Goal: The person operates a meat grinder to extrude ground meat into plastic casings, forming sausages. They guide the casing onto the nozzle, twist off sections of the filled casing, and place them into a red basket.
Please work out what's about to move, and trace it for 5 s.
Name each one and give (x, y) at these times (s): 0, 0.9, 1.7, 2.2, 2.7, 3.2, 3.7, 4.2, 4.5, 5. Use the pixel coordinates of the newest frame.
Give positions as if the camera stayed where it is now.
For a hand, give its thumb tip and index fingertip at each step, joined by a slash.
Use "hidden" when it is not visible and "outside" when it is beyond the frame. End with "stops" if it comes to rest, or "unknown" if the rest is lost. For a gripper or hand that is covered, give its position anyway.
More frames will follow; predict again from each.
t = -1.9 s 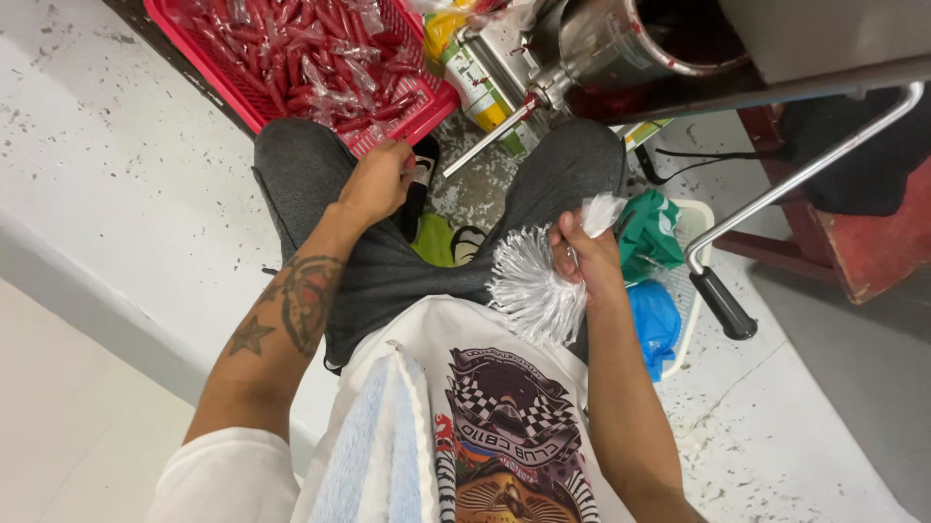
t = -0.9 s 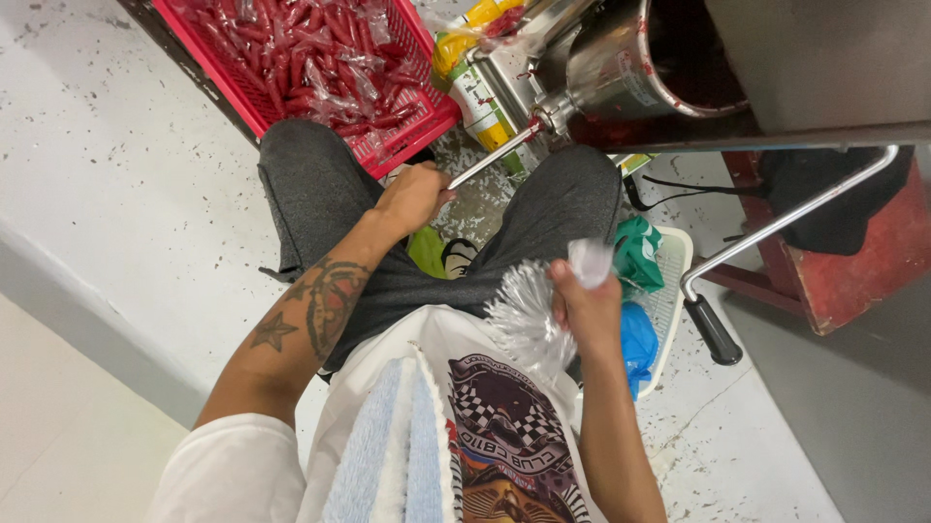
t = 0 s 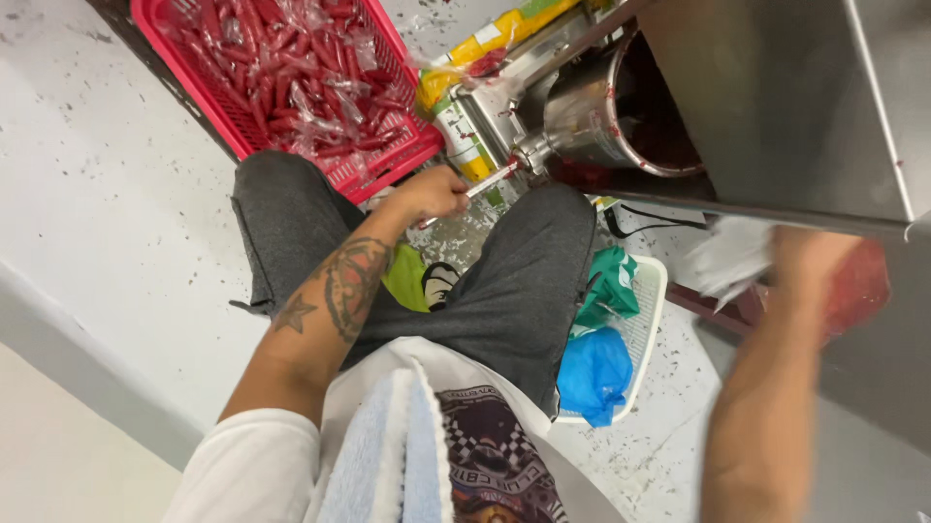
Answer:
bundle of clear plastic casings: (735, 254) (648, 318) (518, 332) (516, 323) (522, 308) (521, 306) (701, 271) (647, 421) (658, 435) (612, 391)
metal crank with black grip: (737, 262) (746, 229) (784, 221) (784, 221) (784, 221) (784, 221) (766, 260) (743, 310) (759, 320) (722, 292)
plastic sausage casing: (458, 199) (403, 235) hidden hidden hidden hidden hidden hidden hidden hidden
plastic sausage casing: hidden hidden hidden (522, 257) (409, 217) (413, 214) (506, 166) (421, 225) (407, 232) (397, 237)
left hand: (472, 205)/(464, 208) (437, 224)/(437, 223) (510, 269)/(497, 252) (517, 244)/(525, 240) (412, 232)/(401, 214) (409, 228)/(410, 219) (520, 154)/(503, 177) (442, 207)/(446, 214) (431, 216)/(433, 225) (427, 230)/(433, 223)
right hand: (796, 260)/(806, 245) (681, 270)/(673, 274) (497, 298)/(507, 294) (520, 275)/(523, 282) (543, 255)/(532, 272) (543, 255)/(533, 273) (758, 216)/(782, 191) (686, 416)/(705, 386) (706, 438)/(723, 402) (638, 363)/(667, 346)

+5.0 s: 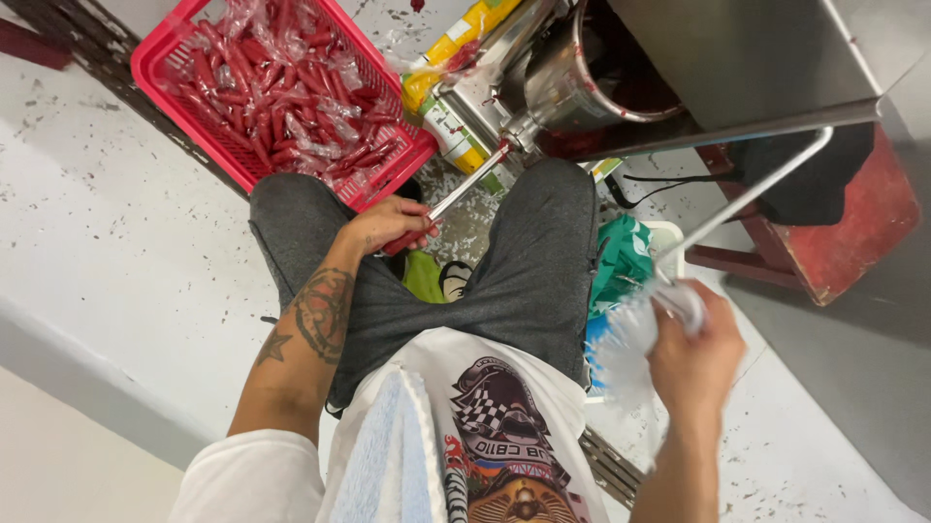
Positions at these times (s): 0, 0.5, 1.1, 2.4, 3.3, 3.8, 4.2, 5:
bundle of clear plastic casings: (640, 337) (536, 306) (534, 301) (514, 294) (512, 305) (515, 300) (543, 295) (622, 272)
metal crank with black grip: (727, 214) (731, 144) (731, 144) (731, 144) (731, 144) (731, 144) (731, 144) (716, 171)
plastic sausage casing: hidden hidden hidden hidden (489, 246) (488, 255) (398, 210) (484, 158)
left hand: (434, 225)/(439, 219) (515, 244)/(499, 206) (533, 225)/(540, 215) (323, 201)/(285, 159) (484, 234)/(482, 232) (478, 240)/(465, 240) (393, 230)/(392, 218) (498, 152)/(478, 165)
right hand: (660, 304)/(685, 282) (537, 242)/(537, 260) (544, 241)/(538, 254) (506, 265)/(514, 264) (499, 274)/(509, 271) (506, 264)/(517, 259) (541, 257)/(547, 255) (648, 220)/(661, 212)

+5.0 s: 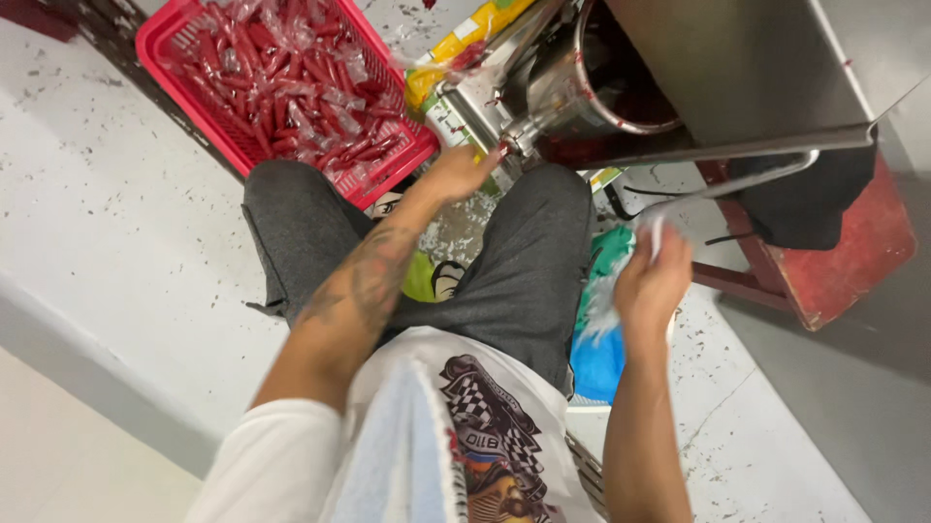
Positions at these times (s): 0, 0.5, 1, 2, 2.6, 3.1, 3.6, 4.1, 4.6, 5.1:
bundle of clear plastic casings: (614, 283) (770, 258) (930, 233) (511, 318) (523, 299) (524, 313) (516, 323) (534, 325) (534, 322) (601, 285)
metal crank with black grip: (713, 190) (816, 163) (904, 140) (708, 184) stops
plastic sausage casing: (484, 160) (434, 209) (411, 225) hidden hidden hidden hidden hidden hidden hidden
plastic sausage casing: hidden hidden hidden hidden (523, 236) (498, 235) (478, 223) (398, 217) (423, 213) (457, 188)
left hand: (499, 155)/(479, 166) (458, 189)/(444, 182) (440, 204)/(439, 210) (518, 245)/(509, 236) (520, 238)/(520, 217) (483, 208)/(478, 218) (441, 183)/(452, 177) (402, 229)/(393, 208) (407, 219)/(408, 208) (447, 202)/(444, 203)

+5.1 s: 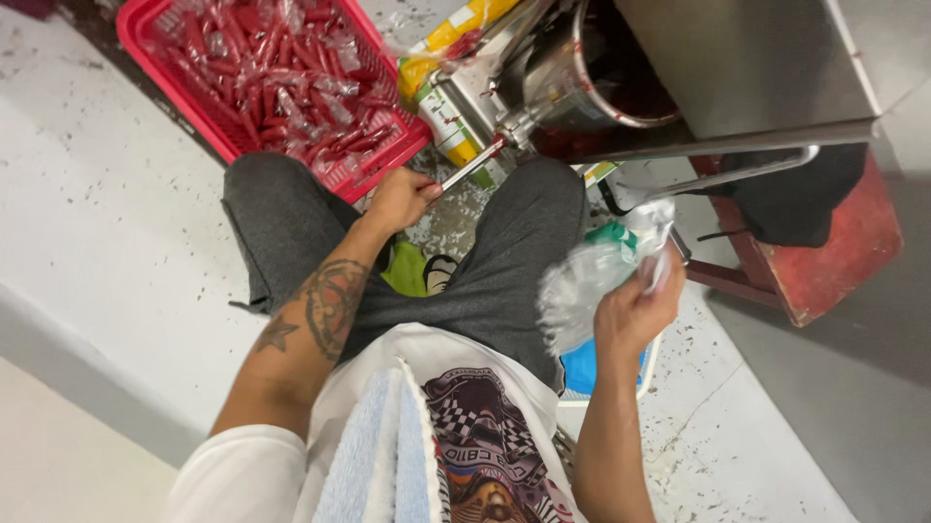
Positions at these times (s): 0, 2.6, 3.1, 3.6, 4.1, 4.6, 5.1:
bundle of clear plastic casings: (599, 279) hidden hidden (544, 354) (545, 357) (555, 323) (468, 301)
metal crank with black grip: (713, 180) hidden hidden outside stops
plastic sausage casing: (454, 179) (411, 211) (409, 210) hidden hidden hidden hidden
plastic sausage casing: hidden hidden hidden hidden (531, 246) (529, 231) (437, 234)
left hand: (443, 192)/(440, 194) (429, 204)/(439, 196) (422, 211)/(428, 199) (438, 236)/(435, 227) (520, 216)/(528, 209) (474, 205)/(471, 203) (437, 235)/(434, 222)

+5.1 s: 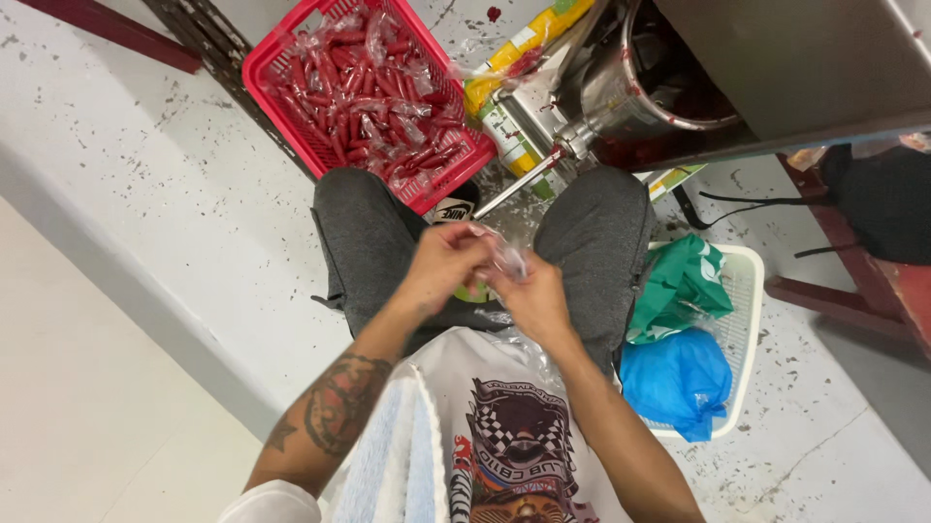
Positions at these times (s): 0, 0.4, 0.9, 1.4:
bundle of clear plastic casings: (521, 312) (543, 319) (540, 313) (539, 311)
left hand: (492, 248)/(489, 236) (321, 189)/(300, 195) (426, 197)/(415, 179) (513, 215)/(497, 208)
right hand: (479, 275)/(492, 261) (524, 273)/(538, 281) (525, 265)/(538, 269) (524, 271)/(537, 279)

